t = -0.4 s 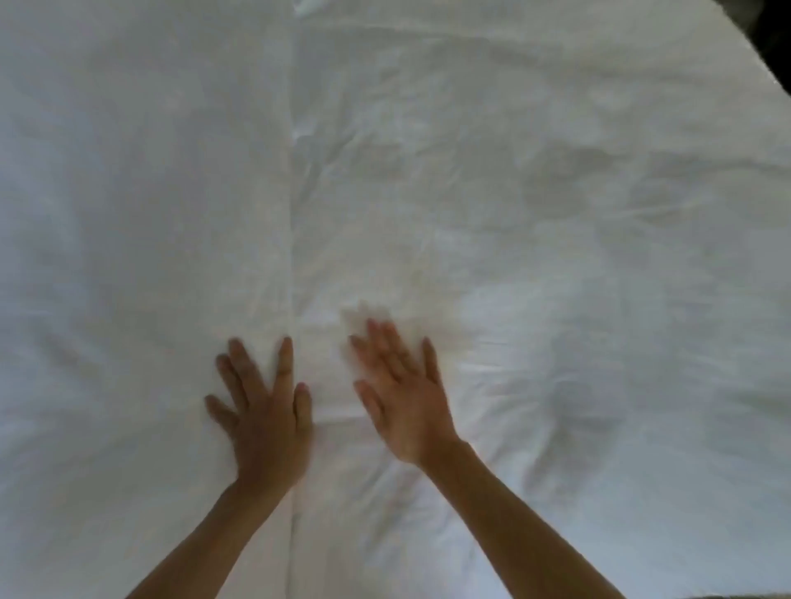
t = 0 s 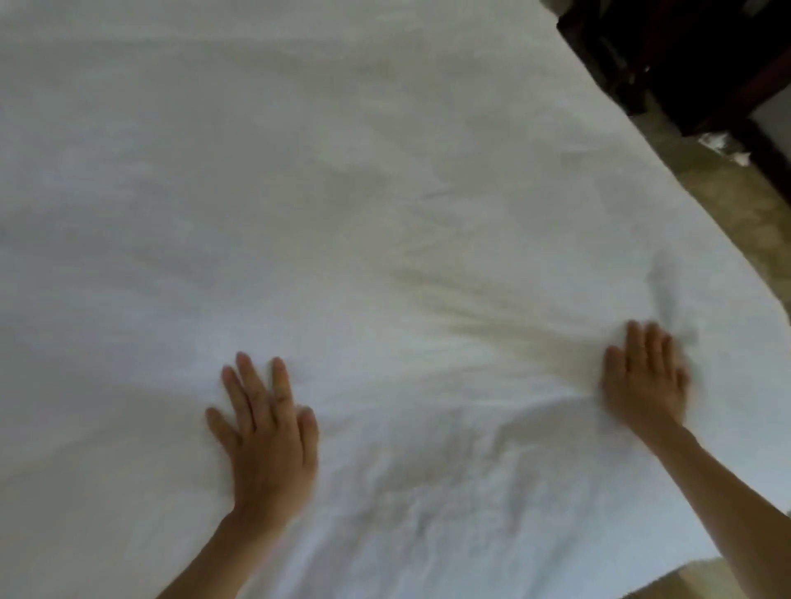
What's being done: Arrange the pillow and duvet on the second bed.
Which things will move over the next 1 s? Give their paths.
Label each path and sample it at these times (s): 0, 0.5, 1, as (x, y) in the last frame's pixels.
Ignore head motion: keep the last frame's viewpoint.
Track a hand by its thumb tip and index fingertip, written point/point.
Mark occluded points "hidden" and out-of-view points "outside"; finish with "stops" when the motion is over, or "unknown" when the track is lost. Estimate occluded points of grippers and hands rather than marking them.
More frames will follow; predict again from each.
white duvet: (284, 296) (236, 294) (15, 383)
left hand: (299, 412)/(273, 370) (289, 424)/(296, 373) outside
right hand: (617, 348)/(638, 325) (530, 413)/(540, 388) outside

